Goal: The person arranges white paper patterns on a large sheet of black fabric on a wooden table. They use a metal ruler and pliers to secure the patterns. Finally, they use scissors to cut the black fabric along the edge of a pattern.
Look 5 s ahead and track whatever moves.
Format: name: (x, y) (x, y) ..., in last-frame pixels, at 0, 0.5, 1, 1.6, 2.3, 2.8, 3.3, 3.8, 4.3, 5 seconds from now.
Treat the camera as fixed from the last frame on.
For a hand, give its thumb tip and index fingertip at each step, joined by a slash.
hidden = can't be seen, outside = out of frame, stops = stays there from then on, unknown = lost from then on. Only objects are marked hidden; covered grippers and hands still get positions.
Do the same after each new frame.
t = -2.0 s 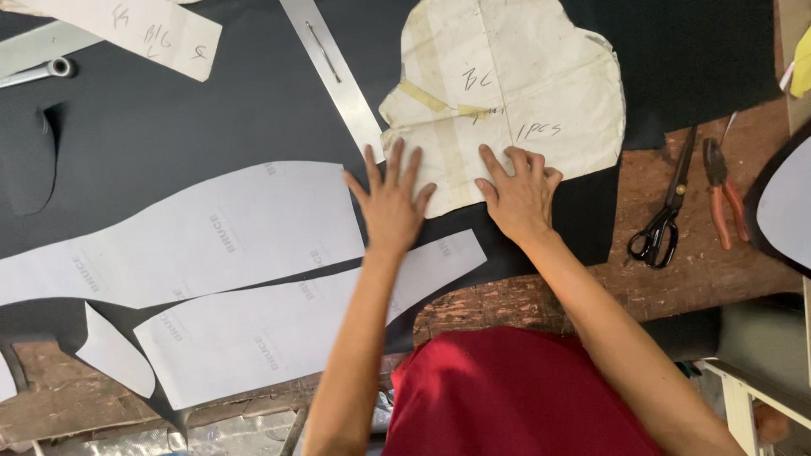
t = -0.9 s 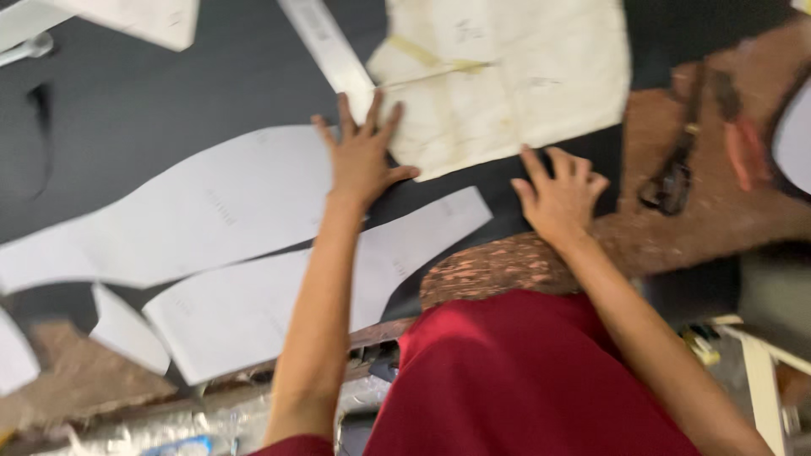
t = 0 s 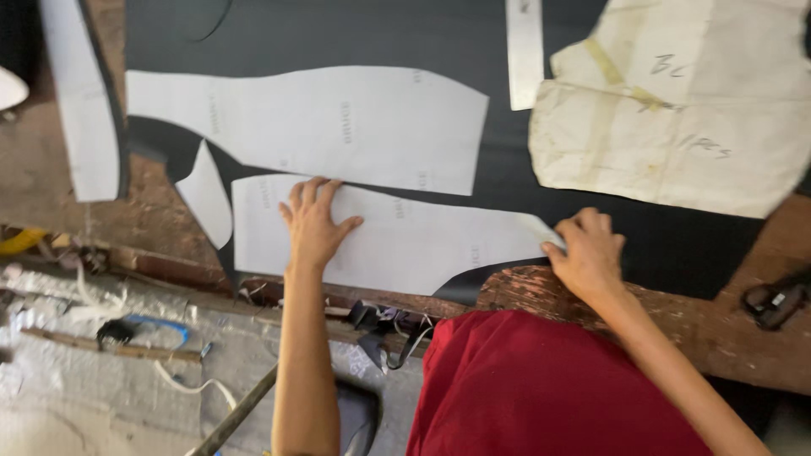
cream paper pattern marked BC: (678, 108) (678, 108) (671, 103) (666, 106) (697, 46) outside stops
long curved white panel: (380, 238) (423, 237) (404, 138) (446, 142) (451, 151) (456, 146) (475, 114) (628, 145) (654, 129) (654, 129)
long wide curved white panel: (329, 124) (329, 124) (329, 124) (329, 124) (329, 124) (329, 124) (329, 124) (329, 124) (327, 133) (351, 145)
small pointed white piece: (207, 195) (207, 195) (207, 195) (207, 195) (207, 195) (207, 195) (206, 175) (136, 48) outside outside
left hand: (360, 222)/(338, 181) (378, 232)/(384, 198) (375, 119)/(359, 100) (385, 135)/(385, 115) (437, 223)/(402, 200) (328, 251)/(298, 236) (202, 188)/(170, 176) (113, 74)/(80, 54) outside (280, 179)/(246, 147)
right hand: (544, 247)/(559, 228) (581, 277)/(582, 243) (681, 191)/(735, 176) (729, 184)/(787, 182) (754, 181)/(776, 180) (635, 183)/(670, 162) (520, 156)/(538, 150) (649, 173)/(701, 166) (428, 145)/(469, 110) (477, 195)/(495, 183)

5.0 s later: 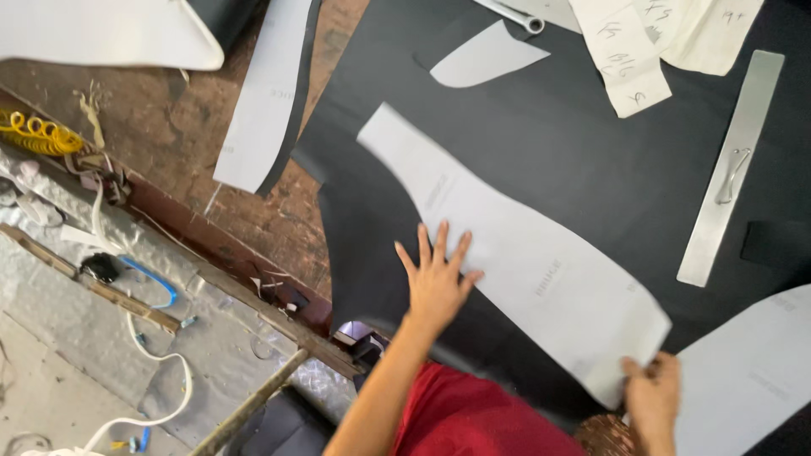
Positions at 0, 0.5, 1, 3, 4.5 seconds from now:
long wide curved white panel: (526, 260) (370, 163) (394, 178) (383, 168) (430, 206)
small pointed white piece: (485, 58) (485, 58) (485, 58) (534, 26) hidden
cream paper strip marked FS: (621, 53) (621, 53) (621, 53) (642, 24) (645, 148)
folded cream paper pattern: (703, 32) (703, 32) (703, 32) (715, 53) (686, 150)
silver wrench: (513, 14) (513, 14) (513, 14) outside hidden
flat metal strip: (551, 10) (551, 10) (551, 10) (573, 0) hidden
left hand: (480, 274)/(467, 233) (440, 231)/(416, 199) (486, 263)/(477, 226) (570, 37)/outside (438, 282)/(422, 238)
right hand: (625, 362)/(643, 358) (510, 362)/(511, 350) (537, 338)/(543, 334) (548, 364)/(555, 368) (522, 379)/(531, 380)

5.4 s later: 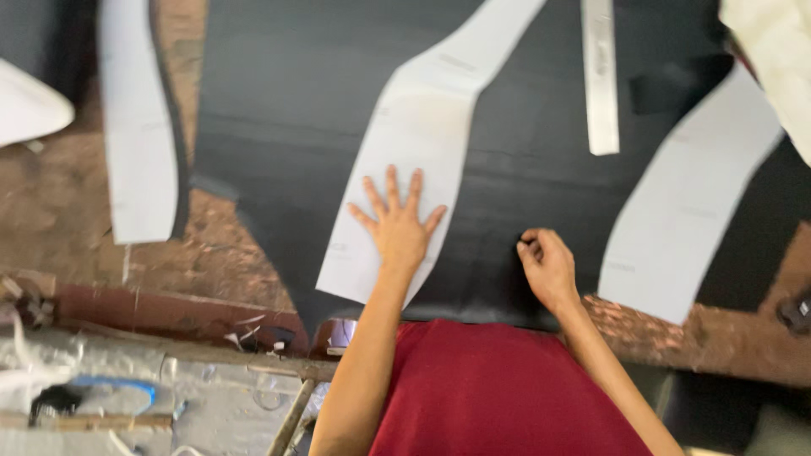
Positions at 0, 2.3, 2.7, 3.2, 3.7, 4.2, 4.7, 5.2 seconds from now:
cream paper pattern marked BC: (776, 57) hidden outside (417, 122) (440, 121) (442, 133) (400, 118) (423, 129)
long wide curved white panel: (416, 146) outside outside outside hidden hidden hidden hidden
left hand: (444, 210)/(418, 172) (563, 222)/(538, 197) (485, 262)/(453, 247) (358, 218)/(298, 207) (349, 206)/(317, 181) (369, 194)/(344, 160) (448, 183)/(410, 140) (370, 205)/(334, 151)
right hand: (523, 244)/(529, 237) (764, 87)/(773, 65) (712, 96)/(702, 83) (484, 234)/(459, 221) (515, 219)/(515, 192) (523, 227)/(525, 201) (533, 165)/(550, 125) (474, 184)/(488, 134)

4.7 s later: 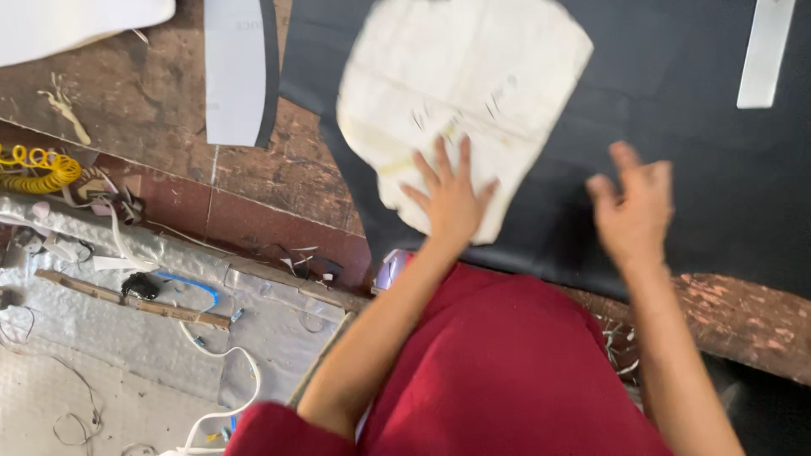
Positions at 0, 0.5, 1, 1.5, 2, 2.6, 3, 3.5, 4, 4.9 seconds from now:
cream paper pattern marked BC: (459, 108) (477, 123) (467, 121) (465, 121) (490, 139) (501, 163) stops
left hand: (497, 189)/(468, 141) (418, 198)/(393, 141) (444, 185)/(411, 142) (449, 194)/(438, 151) (466, 214)/(485, 160) (395, 225)/(391, 182) (396, 239)/(393, 184) (397, 238)/(391, 179) (455, 204)/(453, 159) (492, 225)/(471, 174)
right hand: (586, 187)/(613, 150) (523, 194)/(547, 147) (514, 214)/(545, 152) (512, 218)/(544, 149) (548, 205)/(569, 176) (562, 246)/(591, 198) (574, 256)/(609, 198) stops

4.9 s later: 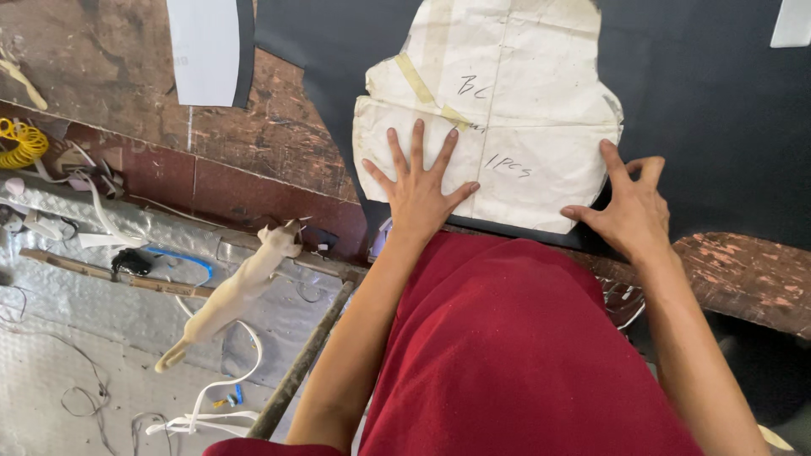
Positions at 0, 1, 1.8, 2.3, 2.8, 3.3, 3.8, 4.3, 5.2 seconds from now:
cream paper pattern marked BC: (489, 117) (487, 121) (489, 119) (488, 106) (490, 125) (490, 125) (490, 125) (490, 125) (506, 120)
metal ruler with handle: (793, 23) (793, 23) (793, 23) (793, 23) outside outside (518, 122) (508, 126) (523, 120)
left hand: (478, 189)/(453, 133) (483, 202)/(449, 140) (485, 202)/(451, 140) (484, 199)/(451, 137) (496, 197)/(462, 136) (494, 207)/(462, 146) (487, 210)/(451, 149) (441, 223)/(403, 183) (415, 210)/(380, 182)
right hand: (564, 216)/(608, 148) (568, 223)/(610, 150) (572, 223)/(618, 153) (612, 203)/(650, 154) (760, 1)/outside outside (542, 153)/(548, 155) (522, 153)/(532, 155) (611, 194)/(637, 154)

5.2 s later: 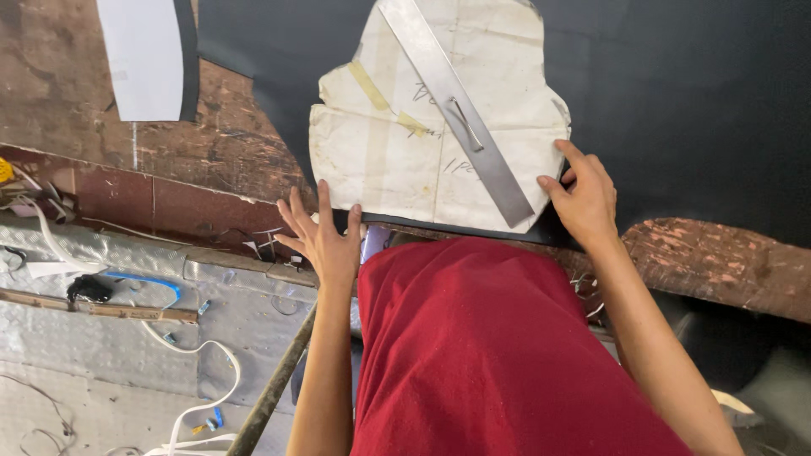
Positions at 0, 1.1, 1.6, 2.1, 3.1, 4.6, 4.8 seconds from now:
cream paper pattern marked BC: (441, 117) (433, 114) (433, 114) (433, 114) (433, 114) (447, 84) (444, 81)
orange-handled pliers: hidden outside hidden hidden (332, 110) (340, 103) (340, 103)
left hand: (360, 208)/(323, 183) (687, 215)/(695, 200) (707, 240)/(712, 222) (492, 215)/(493, 194) (316, 171)/(306, 143) (317, 89)/(308, 51) (318, 89)/(309, 50)
right hand: (541, 180)/(559, 141) outside unknown

